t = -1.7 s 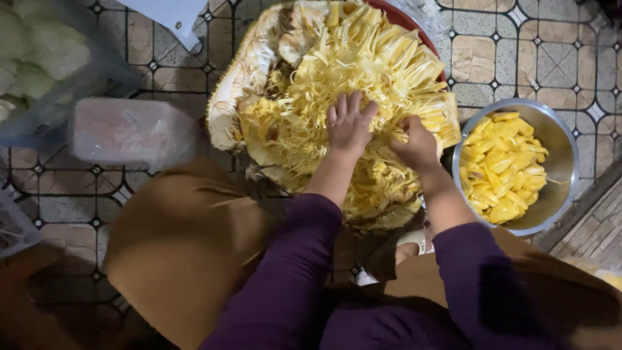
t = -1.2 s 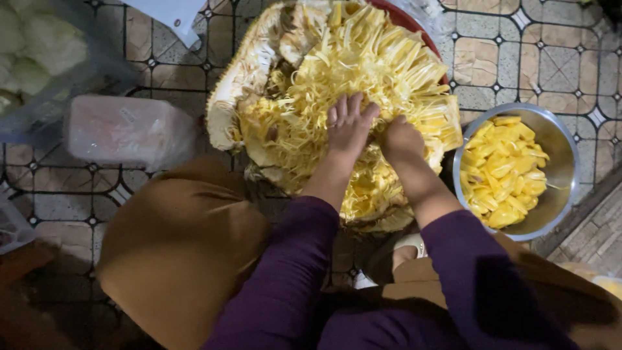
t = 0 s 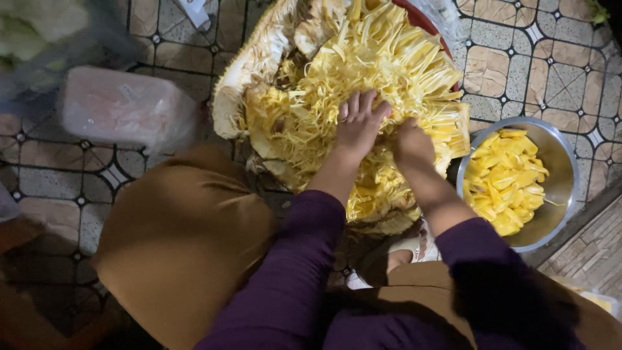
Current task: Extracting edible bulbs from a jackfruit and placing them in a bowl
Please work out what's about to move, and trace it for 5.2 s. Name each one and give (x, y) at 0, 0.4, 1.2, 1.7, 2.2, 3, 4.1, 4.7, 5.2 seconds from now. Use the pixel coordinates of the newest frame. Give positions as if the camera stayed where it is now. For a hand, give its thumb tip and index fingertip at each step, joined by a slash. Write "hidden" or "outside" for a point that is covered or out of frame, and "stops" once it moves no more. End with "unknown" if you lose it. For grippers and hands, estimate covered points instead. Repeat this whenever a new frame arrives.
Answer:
clump of stringy jackfruit fibers: hidden hidden (427, 147) (485, 135) (413, 158) hidden hidden hidden hidden
left hand: (388, 116)/(384, 117) (389, 118)/(382, 116) (380, 140)/(381, 114) (386, 102)/(379, 92) (383, 116)/(381, 110) (380, 120)/(382, 111) (382, 120)/(383, 106) stops
right hand: (396, 139)/(408, 129) (402, 122)/(408, 141) (419, 152)/(432, 139) (475, 129)/(489, 132) (415, 170)/(411, 145) (420, 156)/(407, 145) (404, 170)/(395, 149) (382, 166)/(380, 158) (395, 163)/(385, 150)

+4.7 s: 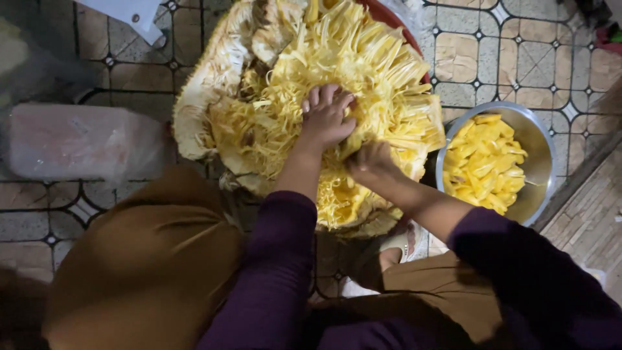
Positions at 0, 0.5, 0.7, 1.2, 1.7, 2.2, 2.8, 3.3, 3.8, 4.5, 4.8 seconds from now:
small yellow jackfruit bulb: hidden hidden hidden hidden hidden hidden hidden hidden (378, 134) (420, 119) (455, 109)
pale yellow jackfruit scrap: hidden hidden (374, 143) (368, 152) (404, 120) hidden hidden hidden hidden hidden hidden
left hand: (351, 121)/(350, 102) (350, 117)/(349, 102) (349, 117)/(348, 103) (348, 113)/(346, 100) (350, 113)/(346, 103) (348, 113)/(347, 102) (345, 115)/(343, 100) (347, 114)/(344, 100) (351, 113)/(344, 100) (356, 105)/(350, 93) (440, 167)/(421, 133)
right hand: (358, 164)/(355, 156) (369, 161)/(358, 148) (372, 155)/(363, 140) (374, 171)/(372, 152) (389, 138)/(400, 111) (391, 131)/(418, 98) (383, 163)/(386, 162) (371, 144)/(372, 145) (376, 149)/(372, 133) (397, 142)/(403, 117) (446, 113)/(457, 103)

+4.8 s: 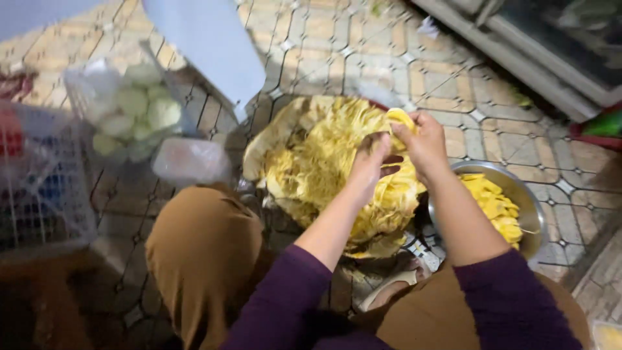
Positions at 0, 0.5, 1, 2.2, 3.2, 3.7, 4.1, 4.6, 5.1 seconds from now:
small yellow jackfruit bulb: (400, 120) (409, 126) (417, 103) (389, 100) (399, 128) (399, 133) hidden hidden hidden
plump yellow jackfruit bulb: hidden (387, 165) (379, 144) (354, 132) (367, 148) (370, 161) (371, 141) (382, 120) (381, 116)
left hand: (387, 135)/(384, 134) (394, 149)/(389, 146) (404, 122)/(392, 121) (374, 109)/(381, 122) (402, 124)/(388, 120) (379, 144)/(375, 156) (378, 116)/(384, 126) (383, 123)/(380, 104) (376, 108)/(369, 108)
right hand: (395, 121)/(402, 118) (404, 121)/(404, 126) (408, 111)/(409, 92) (399, 108)/(395, 79) (385, 138)/(387, 128) (413, 131)/(406, 122) (452, 143)/(453, 143) (374, 135)/(377, 123) (378, 125)/(384, 114)

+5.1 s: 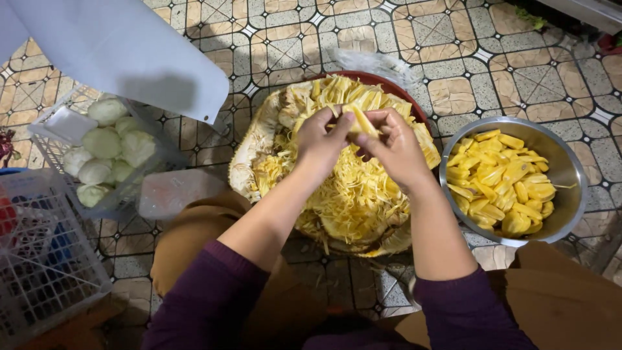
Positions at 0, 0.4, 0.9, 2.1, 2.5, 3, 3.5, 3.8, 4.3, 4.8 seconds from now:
plump yellow jackfruit bulb: (361, 122) (360, 124) (367, 126) (378, 133) (363, 132) (350, 111) (379, 132) (458, 138) hidden hidden
narrow yellow jackfruit bulb piece: hidden hidden hidden hidden (374, 162) (406, 157) (404, 163) (399, 150) (392, 128) (369, 130)
left hand: (352, 117)/(346, 113) (344, 121)/(344, 124) (340, 123)/(352, 131) (364, 130)/(354, 146) (353, 119)/(352, 136) (341, 110)/(335, 112) (355, 125)/(348, 137) (348, 148)/(339, 160) (376, 138)/(371, 143) (361, 141)/(360, 121)
right hand: (359, 134)/(365, 118) (357, 138)/(370, 126) (374, 129)/(372, 113) (382, 138)/(382, 125) (375, 142)/(372, 128) (396, 124)/(387, 125) (385, 136)/(388, 118) (455, 143)/(471, 124) (395, 123)/(405, 108) (365, 140)/(377, 129)

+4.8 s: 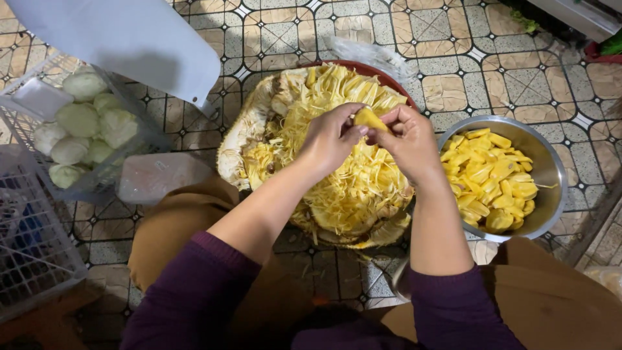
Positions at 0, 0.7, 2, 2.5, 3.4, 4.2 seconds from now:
narrow yellow jackfruit bulb piece: (370, 121) (386, 120) hidden (495, 130) hidden hidden
left hand: (362, 131)/(361, 111) (365, 127)/(372, 131) (361, 133)/(354, 131) (348, 124)/(348, 131) (331, 137)/(326, 132) (336, 124)/(339, 133)
right hand: (365, 130)/(378, 120) (377, 129)/(379, 111) (374, 120)/(356, 119) (486, 123)/(499, 134) (334, 163)/(340, 144) (339, 132)/(336, 117)

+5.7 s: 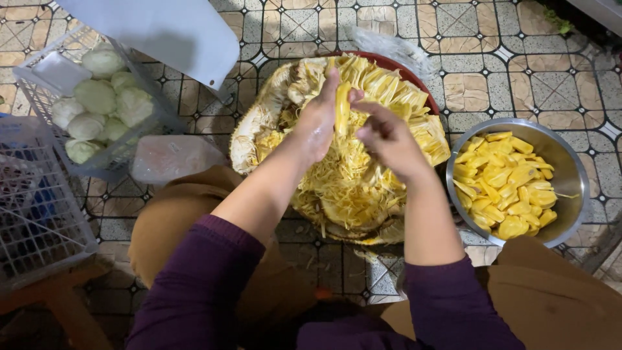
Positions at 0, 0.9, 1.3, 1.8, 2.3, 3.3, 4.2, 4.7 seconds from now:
yellow jackfruit bulb cluster with fibers: (342, 107) (360, 123) (343, 112) (355, 110) (351, 114) (341, 105) (359, 129) (357, 139)
left hand: (325, 69)/(345, 99) (358, 111)/(353, 121) (363, 104)/(351, 118) (375, 114)/(364, 111) (361, 88)/(359, 96) (357, 102)/(346, 115) (380, 128)/(364, 126) (370, 159)/(360, 136)
right hand: (355, 137)/(353, 112) (407, 99)/(390, 105) (372, 126)/(369, 129) (394, 115)/(396, 116) (426, 115)/(422, 115) (359, 135)/(354, 116) (388, 107)/(384, 115) (378, 127)/(379, 98)

